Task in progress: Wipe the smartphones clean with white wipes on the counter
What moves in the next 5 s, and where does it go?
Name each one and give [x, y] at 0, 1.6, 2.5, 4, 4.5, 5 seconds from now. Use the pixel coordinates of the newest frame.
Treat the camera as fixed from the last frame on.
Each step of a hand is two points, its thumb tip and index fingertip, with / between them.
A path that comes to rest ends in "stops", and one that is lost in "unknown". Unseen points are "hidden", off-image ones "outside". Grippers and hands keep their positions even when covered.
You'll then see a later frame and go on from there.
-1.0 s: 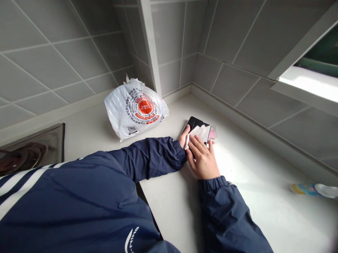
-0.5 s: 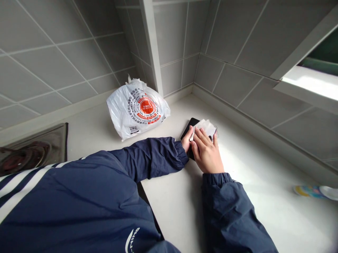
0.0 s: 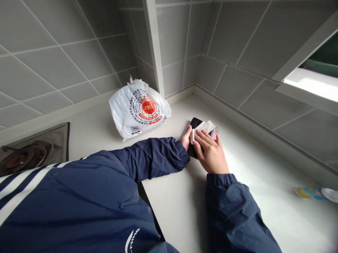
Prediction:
white wipe: [204, 130] [206, 122] [189, 136] [197, 133] [195, 131] [199, 130]
right hand: [195, 143]/[191, 135] [196, 131]/[196, 121] [187, 150]/[180, 146] [190, 142]/[188, 142] [187, 141]/[185, 139] [187, 139]/[190, 130]

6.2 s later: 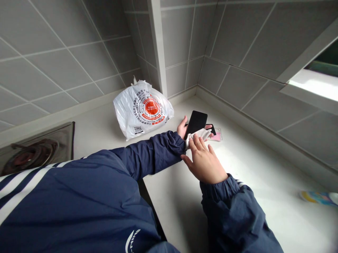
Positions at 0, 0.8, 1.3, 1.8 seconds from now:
right hand: [184, 155]/[189, 138] [183, 148]/[191, 133] [181, 144]/[186, 131] [183, 141]/[190, 129]

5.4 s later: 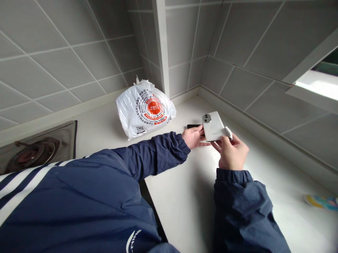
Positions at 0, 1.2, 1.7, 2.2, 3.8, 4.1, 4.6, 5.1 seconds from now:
white smartphone with black screen: [213, 126] [205, 128] [206, 129] [206, 131] [205, 129] [206, 129] [203, 128] [210, 128]
white wipe: [228, 133] [223, 138] [218, 137] [233, 129] [208, 129] [207, 130] [202, 135] [211, 128]
left hand: [201, 128]/[212, 124] [200, 125]/[213, 125] [200, 127]/[213, 127] [201, 127]/[216, 130] [193, 121]/[210, 123] [192, 121]/[209, 123] [190, 120]/[212, 125] [195, 123]/[214, 126]
right hand: [222, 137]/[223, 130] [226, 132]/[224, 127] [222, 133]/[222, 127] [236, 131]/[229, 129] [195, 140]/[200, 129] [196, 139]/[201, 129] [191, 150]/[190, 136] [194, 139]/[202, 126]

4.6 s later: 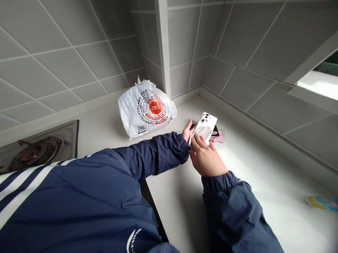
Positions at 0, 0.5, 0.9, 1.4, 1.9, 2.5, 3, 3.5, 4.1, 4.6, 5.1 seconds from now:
white smartphone with black screen: [204, 129] [211, 129] [211, 134] [209, 134] [205, 131] [201, 127] [200, 128] [200, 128] [193, 131] stops
white wipe: [203, 135] [212, 128] [224, 123] [221, 126] [204, 131] [204, 129] [202, 129] [202, 130] [197, 131] stops
left hand: [191, 120]/[213, 125] [196, 123]/[215, 127] [202, 128]/[217, 136] [200, 125]/[214, 129] unknown
right hand: [192, 150]/[191, 137] [195, 139]/[203, 126] [206, 132]/[220, 116] [206, 134]/[218, 122] [192, 143]/[195, 132] [193, 139]/[198, 128] [195, 140]/[194, 133] [196, 141]/[194, 133] [193, 141]/[192, 134] [193, 142]/[193, 134] [190, 144]/[189, 138]

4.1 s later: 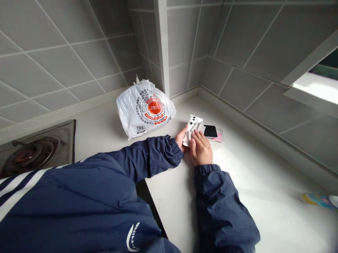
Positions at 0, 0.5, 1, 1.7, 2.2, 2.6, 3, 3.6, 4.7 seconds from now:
right hand: [193, 141]/[191, 134] [193, 142]/[192, 134] [190, 144]/[189, 138] [190, 143]/[190, 135] [190, 143]/[189, 136] [190, 143]/[188, 138] [186, 144]/[186, 136] [186, 145]/[184, 141] [186, 145]/[187, 139]

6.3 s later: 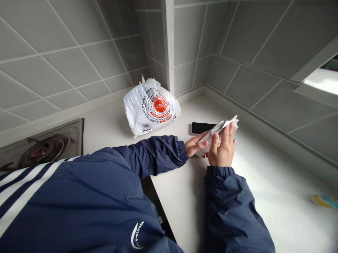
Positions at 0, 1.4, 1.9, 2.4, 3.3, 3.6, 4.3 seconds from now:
white wipe: [225, 126] [221, 122] [226, 124] [215, 129] [210, 151] [206, 149] [211, 148]
right hand: [214, 135]/[227, 121] [206, 136]/[221, 121] [210, 136]/[224, 123] [205, 134]/[208, 128] [205, 138]/[207, 147] [204, 139]/[205, 145] [219, 138]/[218, 141]

